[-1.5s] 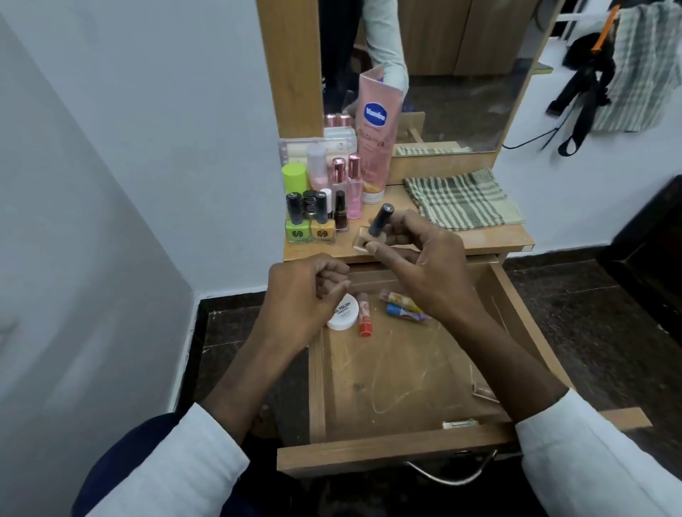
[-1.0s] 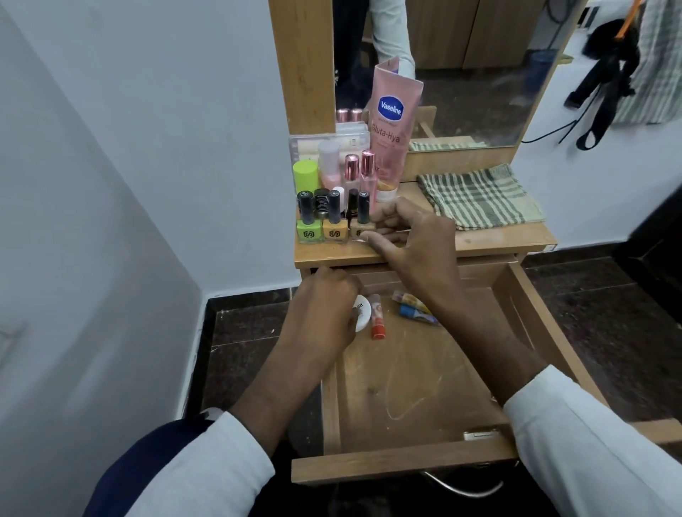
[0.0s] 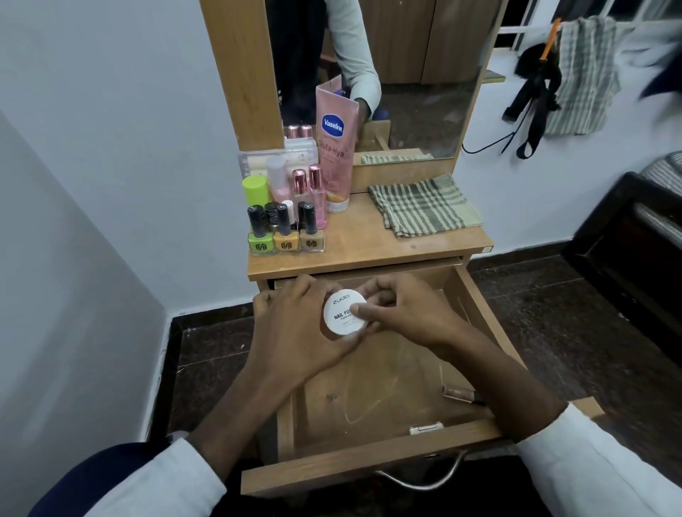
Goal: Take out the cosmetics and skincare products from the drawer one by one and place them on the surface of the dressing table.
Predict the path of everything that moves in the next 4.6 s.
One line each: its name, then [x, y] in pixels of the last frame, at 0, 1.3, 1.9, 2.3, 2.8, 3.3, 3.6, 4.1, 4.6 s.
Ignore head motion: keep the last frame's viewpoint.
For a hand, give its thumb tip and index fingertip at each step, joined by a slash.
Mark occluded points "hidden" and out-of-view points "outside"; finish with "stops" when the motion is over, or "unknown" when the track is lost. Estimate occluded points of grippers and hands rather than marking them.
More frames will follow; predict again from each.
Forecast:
round white jar: [345, 311] [351, 225] stops
small blue spray bottle: hidden [388, 308] [388, 308] [375, 309] [375, 320] [368, 294] [349, 303] stops
brown lip gloss with black cap: [464, 395] [464, 395] hidden hidden hidden [386, 286] [391, 268] [339, 189] [315, 208]
left hand: [369, 325]/[341, 290] [356, 318]/[356, 287] [364, 337]/[373, 292] [362, 319]/[368, 294] [362, 318]/[363, 301] [372, 319]/[367, 294] [355, 318]/[351, 307] [357, 317]/[356, 304] [360, 316]/[360, 303]
right hand: [354, 309]/[358, 301] [373, 244]/[371, 241] [422, 351]/[419, 349] [390, 302]/[387, 295] [395, 317]/[380, 307] [374, 303]/[390, 309] [386, 278]/[376, 279] [350, 193]/[359, 175] [323, 213]/[320, 205]

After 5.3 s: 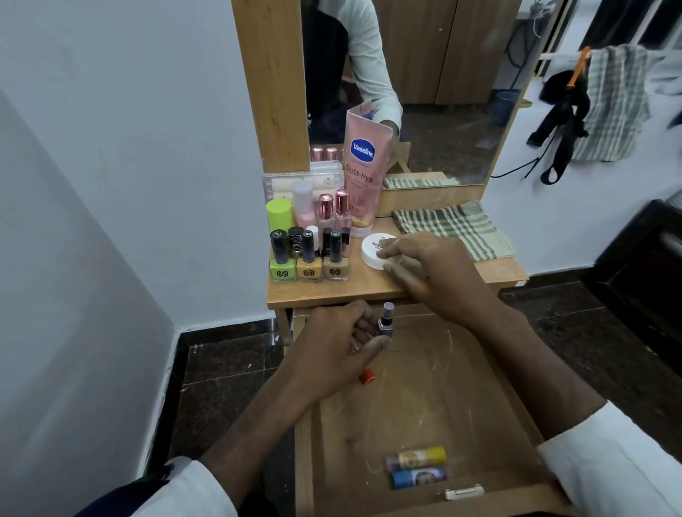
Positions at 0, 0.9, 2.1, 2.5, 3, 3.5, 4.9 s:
red lip balm tube: [367, 375] [367, 375] [367, 375] [362, 365] [363, 374] [370, 357] [378, 327]
yellow lip balm tube: [416, 458] [416, 458] [416, 458] [416, 458] [406, 425] [401, 349] [375, 222]
small blue spray bottle: [386, 323] [387, 252] [354, 246] stops
left hand: [389, 338]/[382, 321] [383, 321]/[372, 302] [369, 345]/[370, 335] [355, 362]/[369, 332] [361, 368]/[369, 353] [373, 355]/[375, 337] [382, 324]/[363, 285]
right hand: [388, 267]/[381, 252] [394, 238]/[395, 230] [386, 269]/[382, 260] [401, 312]/[393, 314] [417, 406]/[406, 396] [414, 364]/[410, 353] [374, 325]/[377, 318]

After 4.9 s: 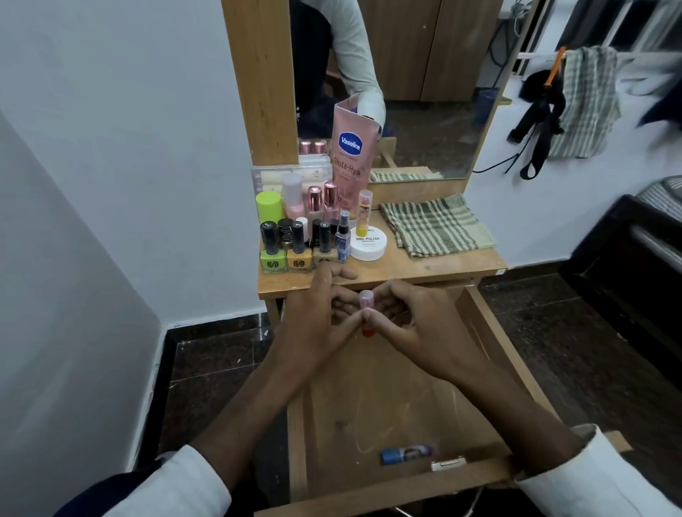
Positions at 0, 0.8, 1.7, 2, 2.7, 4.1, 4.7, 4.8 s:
red lip balm tube: [367, 312] [378, 217] stops
blue lip balm tube: [407, 454] [407, 454] [407, 454] [407, 444] [382, 299] [362, 227] stops
left hand: [370, 311]/[352, 273] [370, 329]/[369, 305] [401, 413]/[381, 385] [392, 429]/[389, 406] [373, 311]/[372, 297] [374, 334]/[376, 320] [376, 338]/[378, 326] [375, 340]/[377, 327]
right hand: [363, 311]/[366, 304] [377, 212]/[390, 207] [387, 277]/[391, 270] [393, 290]/[397, 287] [398, 276]/[405, 271] [366, 219]/[369, 196] [365, 229]/[368, 199] [365, 229]/[368, 199]

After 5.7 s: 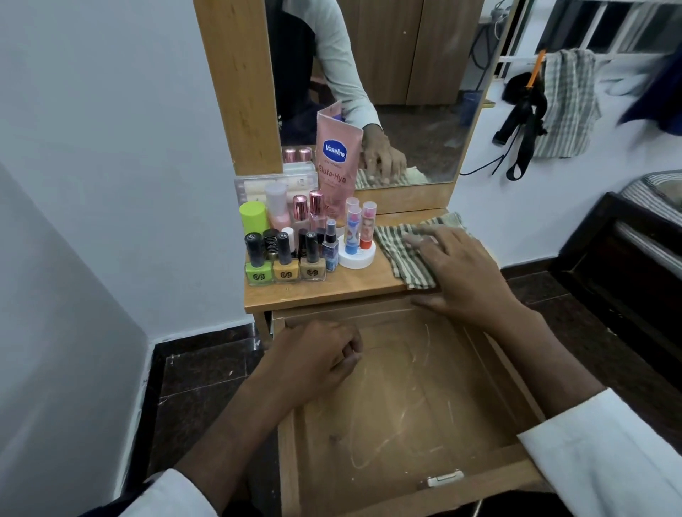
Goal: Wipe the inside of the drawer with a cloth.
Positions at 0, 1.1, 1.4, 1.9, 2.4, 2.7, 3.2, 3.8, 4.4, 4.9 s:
folded green checked cloth: [418, 252] [389, 381] [369, 424] [422, 353] [397, 396] [400, 394] [413, 391] [389, 390] [395, 357] [380, 366]
left hand: [359, 351]/[360, 345] [386, 347]/[386, 336] [385, 324]/[372, 314] [359, 317]/[355, 298] [319, 354]/[313, 318] [311, 354]/[273, 316] [307, 368]/[282, 316] [307, 317]/[304, 317] [301, 330]/[296, 319] [307, 325]/[300, 322]
right hand: [406, 297]/[406, 235] [396, 308]/[379, 335] [367, 362]/[354, 358] [431, 314]/[408, 309] [399, 440]/[369, 387] [395, 443]/[368, 386] [399, 448]/[370, 384] [383, 383]/[396, 384] [385, 344]/[395, 347] [365, 359]/[375, 362]

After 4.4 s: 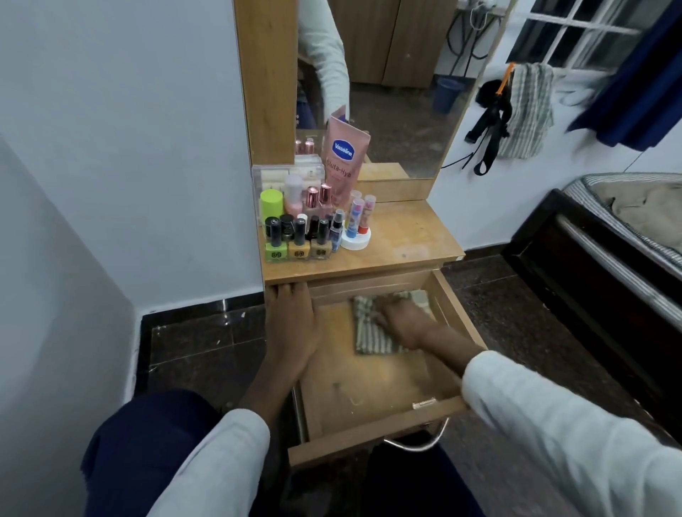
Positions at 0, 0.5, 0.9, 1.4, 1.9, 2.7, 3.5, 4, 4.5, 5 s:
folded green checked cloth: [386, 322] [373, 326] [395, 318] [418, 367] [342, 385] [341, 341] [395, 327] [351, 326] [371, 355] [387, 332]
left hand: [307, 300]/[301, 292] [313, 297]/[306, 294] [309, 298]/[303, 290] [314, 292]/[307, 297] [316, 292]/[307, 296] [310, 283]/[302, 289] [308, 291]/[301, 294] [307, 293]/[300, 294] [314, 293]/[302, 290] [314, 295]/[299, 285]
right hand: [374, 313]/[381, 315] [359, 325]/[366, 327] [385, 315]/[399, 320] [435, 380]/[438, 382] [337, 405]/[348, 404] [319, 367]/[310, 319] [360, 341]/[366, 307] [319, 359]/[312, 322] [368, 330]/[370, 305] [375, 346]/[379, 300]

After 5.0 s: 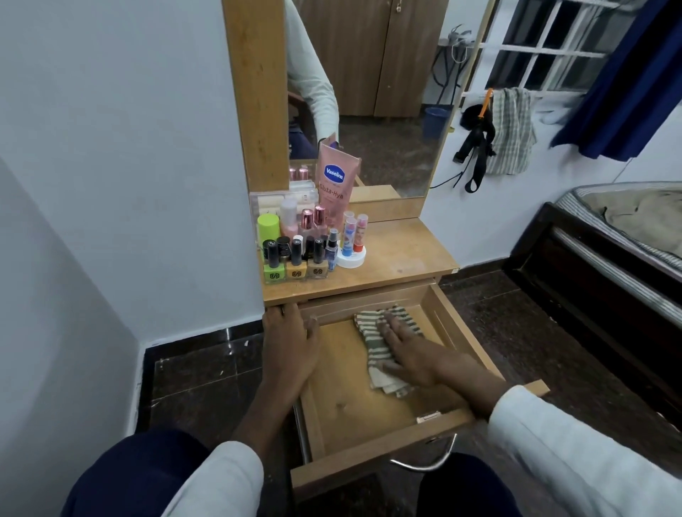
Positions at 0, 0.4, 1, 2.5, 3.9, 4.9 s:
folded green checked cloth: [388, 349] [411, 343] [421, 371] [407, 340] [335, 379] [424, 361]
left hand: [313, 314]/[298, 306] [313, 315]/[299, 307] [305, 307]/[299, 317] [310, 315]/[297, 311] [301, 312]/[301, 309] [299, 311]/[302, 313]
right hand: [376, 363]/[378, 316] [391, 352]/[402, 311] [436, 392]/[447, 390] [406, 353]/[412, 324] [312, 375]/[302, 344] [423, 372]/[430, 369]

